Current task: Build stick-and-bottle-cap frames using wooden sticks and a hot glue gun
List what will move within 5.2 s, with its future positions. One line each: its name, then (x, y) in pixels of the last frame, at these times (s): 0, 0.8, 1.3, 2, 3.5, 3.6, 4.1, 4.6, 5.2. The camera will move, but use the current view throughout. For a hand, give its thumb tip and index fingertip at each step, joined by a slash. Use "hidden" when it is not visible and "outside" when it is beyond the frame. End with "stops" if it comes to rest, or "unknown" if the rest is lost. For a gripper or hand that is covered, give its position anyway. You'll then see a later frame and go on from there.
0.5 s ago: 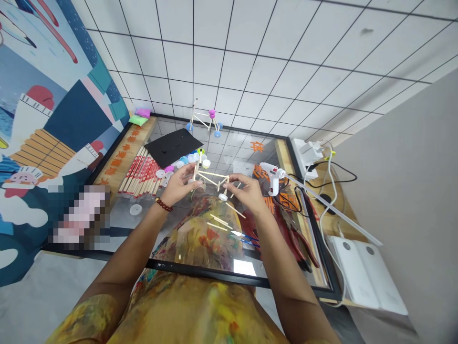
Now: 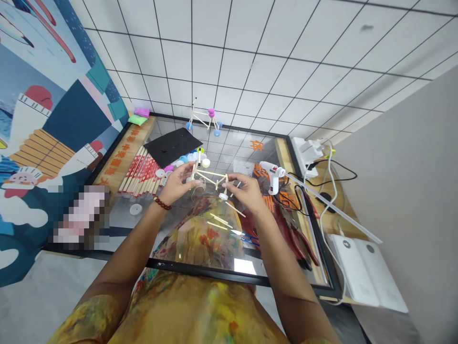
wooden stick frame with one cap wheel: (207, 177) (206, 177) (206, 178) (210, 177) (217, 177) (217, 177) (218, 180) (224, 176) (223, 176)
stick axle with two white caps: (225, 190) (225, 190) (224, 193) (217, 200) (205, 198) (203, 198) (201, 186) (202, 179) (201, 179)
left hand: (200, 183)/(197, 163) (192, 180)/(184, 154) (199, 186)/(199, 180) (204, 166)/(204, 166) (208, 183)/(212, 183) (207, 180)/(212, 179) (210, 191)/(205, 168) (205, 182)/(207, 170) (203, 181)/(207, 172)
right hand: (224, 184)/(224, 180) (224, 184)/(224, 181) (222, 185)/(222, 183) (214, 192)/(217, 187) (223, 169)/(221, 166) (219, 173)/(221, 165) (218, 179)/(218, 178) (227, 175)/(226, 175) (228, 175)/(226, 176)

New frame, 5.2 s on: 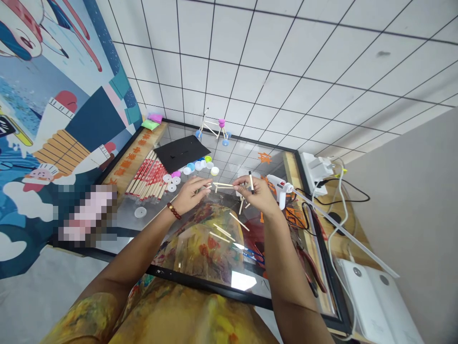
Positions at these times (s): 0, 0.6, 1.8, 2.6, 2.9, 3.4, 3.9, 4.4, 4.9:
wooden stick frame with one cap wheel: (230, 187) (227, 188) (230, 218) stops
stick axle with two white caps: (208, 187) (190, 179) (220, 169) (216, 170) (216, 169) (228, 183) (239, 192) (241, 200) (240, 202)
left hand: (209, 190)/(214, 181) (188, 169)/(191, 162) (226, 172)/(230, 163) (224, 159)/(223, 156) (220, 155)/(221, 156) (235, 172)/(238, 167) (247, 190)/(252, 189) (236, 176)/(234, 187) (243, 185)/(241, 188)
right hand: (235, 186)/(234, 187) (234, 190)/(231, 177) (281, 189)/(281, 184) (278, 187)/(284, 182) (274, 193)/(283, 184) (276, 209)/(287, 201) (251, 180)/(250, 182) stops

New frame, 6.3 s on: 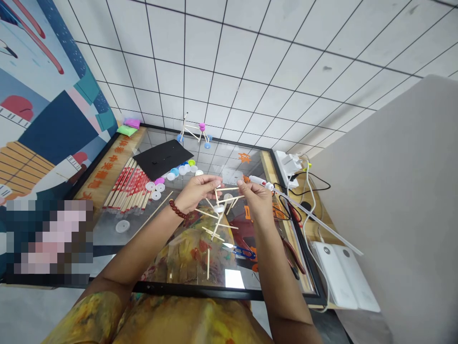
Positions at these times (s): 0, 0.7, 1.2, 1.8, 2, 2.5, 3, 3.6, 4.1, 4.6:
stick axle with two white caps: (222, 202) (211, 177) (220, 182) (219, 183) (215, 182) (213, 182) (213, 182) (216, 183) (220, 179) (218, 183)
short wooden stick: (228, 189) (235, 191) (239, 186) hidden hidden hidden hidden hidden hidden hidden
left hand: (224, 181)/(222, 181) (203, 162)/(201, 161) (217, 173)/(215, 165) (218, 177)/(214, 182) (214, 175)/(211, 181) (211, 175)/(207, 184) (214, 175)/(212, 181) (214, 175)/(214, 180) (209, 173)/(206, 174) (193, 229)/(193, 229)
right hand: (238, 180)/(240, 194) (247, 184)/(246, 188) (219, 189)/(220, 188) (219, 191)/(218, 185) (216, 190)/(215, 183) (212, 191)/(211, 185) (213, 190)/(211, 186) (213, 191)/(211, 189) (223, 184)/(220, 187) (220, 192)/(218, 192)

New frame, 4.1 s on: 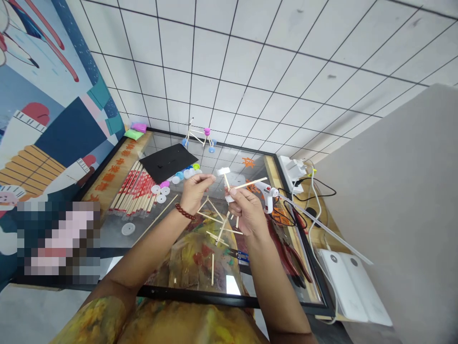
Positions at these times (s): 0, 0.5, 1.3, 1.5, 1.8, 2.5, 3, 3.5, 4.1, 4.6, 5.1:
stick axle with two white caps: (227, 183) (224, 188) (209, 176) (203, 170) (215, 167) (215, 171) (221, 166) stops
white hot glue gun: (268, 192) (268, 192) (268, 192) (268, 192) (268, 192) (268, 192) (267, 189) (271, 170) (246, 169) stops
left hand: (215, 178)/(211, 179) (200, 233)/(199, 233) (213, 174)/(213, 174) (206, 167)/(206, 168) (218, 165)/(218, 167) (219, 171)/(218, 171) (226, 167)/(224, 167) (230, 168)/(227, 167) (222, 176)/(220, 168) stops
right hand: (230, 189)/(227, 191) (226, 197)/(224, 196) (253, 210)/(247, 200) (265, 220)/(265, 205) (269, 206)/(262, 199) (243, 176)/(246, 172) (259, 193)/(262, 190) (265, 172)/(261, 174) (244, 172)/(242, 172) (242, 172)/(240, 172) (241, 173)/(240, 173)

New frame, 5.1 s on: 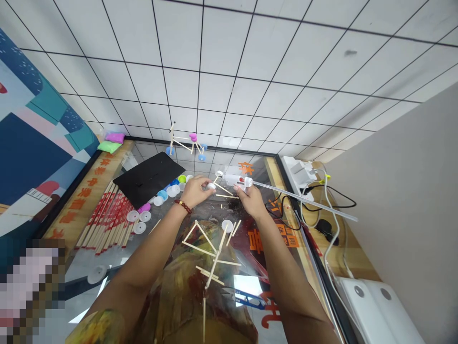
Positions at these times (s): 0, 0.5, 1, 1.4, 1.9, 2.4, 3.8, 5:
white hot glue gun: (239, 181) (239, 181) (239, 181) (238, 182) (239, 182) (240, 182) (263, 182) (264, 183)
right hand: (235, 186)/(235, 184) (235, 186)/(235, 184) (235, 186)/(235, 181) (234, 187)/(233, 182) (235, 187)/(234, 182) (236, 187)/(236, 183) (254, 187)/(259, 185) (233, 195)/(230, 197)

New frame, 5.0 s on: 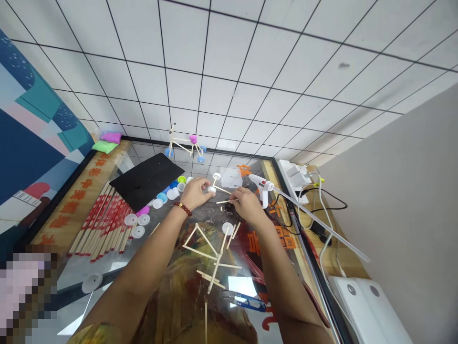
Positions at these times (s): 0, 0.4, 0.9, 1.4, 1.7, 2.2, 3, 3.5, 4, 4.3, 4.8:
short wooden stick: (224, 202) (224, 200) (226, 181) (225, 182) stops
right hand: (233, 198)/(230, 200) (233, 198)/(229, 201) (231, 183)/(227, 184) (231, 185)/(227, 185) stops

